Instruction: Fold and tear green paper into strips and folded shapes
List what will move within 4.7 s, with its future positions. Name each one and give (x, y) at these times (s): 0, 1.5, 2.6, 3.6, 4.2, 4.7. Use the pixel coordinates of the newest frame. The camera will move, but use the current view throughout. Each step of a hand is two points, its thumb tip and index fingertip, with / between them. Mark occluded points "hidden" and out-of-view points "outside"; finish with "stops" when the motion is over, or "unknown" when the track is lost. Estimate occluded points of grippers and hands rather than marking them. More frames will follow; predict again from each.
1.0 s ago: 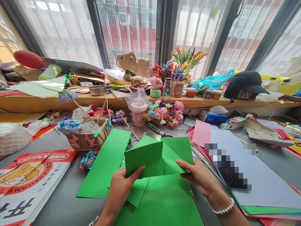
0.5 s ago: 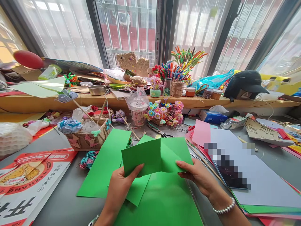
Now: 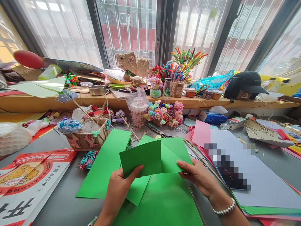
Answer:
green rectangular paper piece: (141, 159) (142, 156) (141, 159) (138, 155) (142, 167) (139, 160)
left hand: (143, 168)/(142, 172) (146, 170)/(144, 174) (144, 169)/(143, 174) (153, 167)/(154, 175) (150, 170)/(153, 169) unknown
right hand: (177, 162)/(179, 164) (177, 160)/(177, 161) (177, 162)/(179, 164) (173, 166)/(172, 165) (171, 165)/(172, 168) (171, 165)/(170, 165)

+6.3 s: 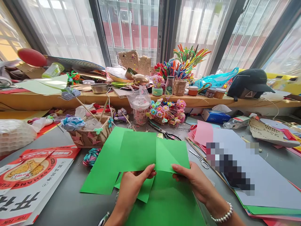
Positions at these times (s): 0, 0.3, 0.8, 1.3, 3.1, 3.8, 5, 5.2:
green rectangular paper piece: (138, 151) (137, 154) (136, 153) (140, 155) (142, 163) (155, 180) (140, 165) (139, 174)
green paper square with diagonal crease: (172, 156) (172, 155) (172, 155) (173, 155) (173, 155) (187, 183) (174, 169) (174, 171)
left hand: (155, 166)/(156, 173) (154, 166)/(155, 172) (154, 166)/(155, 173) (155, 168)/(154, 170) (155, 173)/(154, 169) (156, 177)/(152, 183) (156, 152)/(154, 156) (156, 152)/(157, 157)
right hand: (172, 166)/(172, 165) (171, 167)/(172, 166) (171, 166)/(172, 166) (171, 166)/(173, 166) (171, 165)/(174, 167) (178, 165)/(186, 140) (165, 149)/(165, 152) (168, 152)/(167, 153)

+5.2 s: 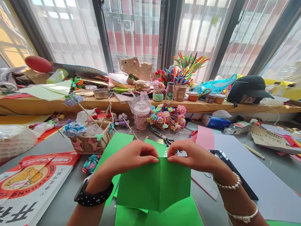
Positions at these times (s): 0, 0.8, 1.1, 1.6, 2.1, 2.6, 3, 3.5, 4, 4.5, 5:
green rectangular paper piece: (140, 183) (150, 174) (143, 166) (145, 164) (153, 168) (155, 170) (154, 166) (155, 170) (154, 166) (156, 169) (157, 176)
green paper square with diagonal crease: (175, 181) (179, 171) (176, 164) (177, 163) (180, 167) (182, 169) (184, 169) (187, 172) (184, 172) (184, 174) (190, 183)
left hand: (157, 160)/(158, 165) (160, 155)/(162, 157) (159, 152)/(161, 154) (162, 152)/(165, 154) (163, 157)/(165, 159) (164, 159)/(167, 160) (164, 156)/(166, 157) (166, 157)/(170, 160) (163, 159)/(168, 162) (168, 160)/(171, 162) (168, 161)/(172, 163)
right hand: (169, 160)/(168, 161) (167, 155)/(165, 158) (168, 152)/(166, 155) (171, 152)/(169, 156) (173, 157)/(171, 160) (174, 157)/(172, 160) (174, 156)/(172, 160) (175, 156)/(171, 161) (175, 159)/(171, 165) (176, 159)/(173, 163) (177, 161)/(174, 164)

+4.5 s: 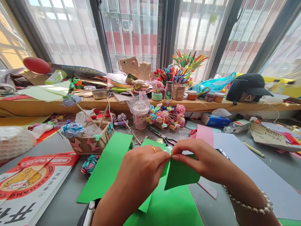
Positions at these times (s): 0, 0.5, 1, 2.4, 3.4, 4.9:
green rectangular paper piece: (154, 168) (155, 175) (150, 182) (137, 179) (160, 175) (158, 168)
green paper square with diagonal crease: (182, 172) (188, 182) (185, 180) (192, 171) (131, 178) (131, 178)
left hand: (166, 158)/(170, 161) (166, 159)/(170, 161) (166, 160)/(169, 163) (156, 153)/(153, 156) (154, 163)/(148, 173) (154, 167)/(157, 176)
right hand: (174, 157)/(172, 161) (175, 160)/(172, 162) (173, 160)/(169, 162) (179, 152)/(180, 155) (175, 155)/(176, 159) (173, 177)/(156, 169)

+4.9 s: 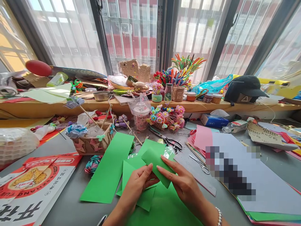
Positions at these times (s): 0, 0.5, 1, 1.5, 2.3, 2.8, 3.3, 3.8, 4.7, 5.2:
green rectangular paper piece: (159, 166) (168, 184) (169, 192) (170, 194) (171, 196) (171, 196) (168, 192) (168, 188) (164, 179) (165, 181)
left hand: (156, 165)/(159, 174) (166, 182)/(166, 194) (167, 187)/(165, 197) (165, 180)/(163, 193) (165, 181)/(161, 193) (164, 178)/(160, 187) (161, 175)/(160, 181) (164, 179)/(159, 189) (159, 173)/(157, 183) (158, 171)/(156, 176)
right hand: (174, 175)/(157, 167) (170, 171)/(167, 167) (168, 173)/(167, 174) (168, 174)/(168, 176) (169, 172)/(172, 178) (168, 172)/(175, 179) (165, 179)/(174, 187) (166, 178)/(174, 186) (166, 179)/(175, 185) (167, 180)/(176, 185)

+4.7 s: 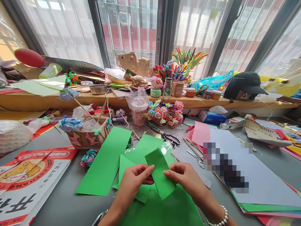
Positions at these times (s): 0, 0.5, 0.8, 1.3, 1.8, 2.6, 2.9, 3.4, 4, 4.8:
green rectangular paper piece: (161, 173) (161, 174) (160, 198) (161, 207) (153, 198) (157, 201) (156, 193) (158, 193) (159, 195) (158, 202)
left hand: (156, 167)/(154, 176) (155, 166)/(153, 170) (158, 181)/(159, 175) (162, 191)/(165, 196) (158, 180)/(158, 186) (163, 178)/(162, 184) (157, 166)/(155, 175) (160, 169)/(159, 172) (161, 171)/(159, 178) (164, 180)/(162, 187)
right hand: (163, 173)/(171, 179) (164, 174)/(173, 178) (162, 196)/(170, 195) (165, 196)/(168, 197) (181, 173)/(185, 178) (166, 178)/(166, 182) (165, 179)/(171, 182) (167, 172)/(171, 185) (167, 171)/(169, 184) (164, 176)/(164, 182)

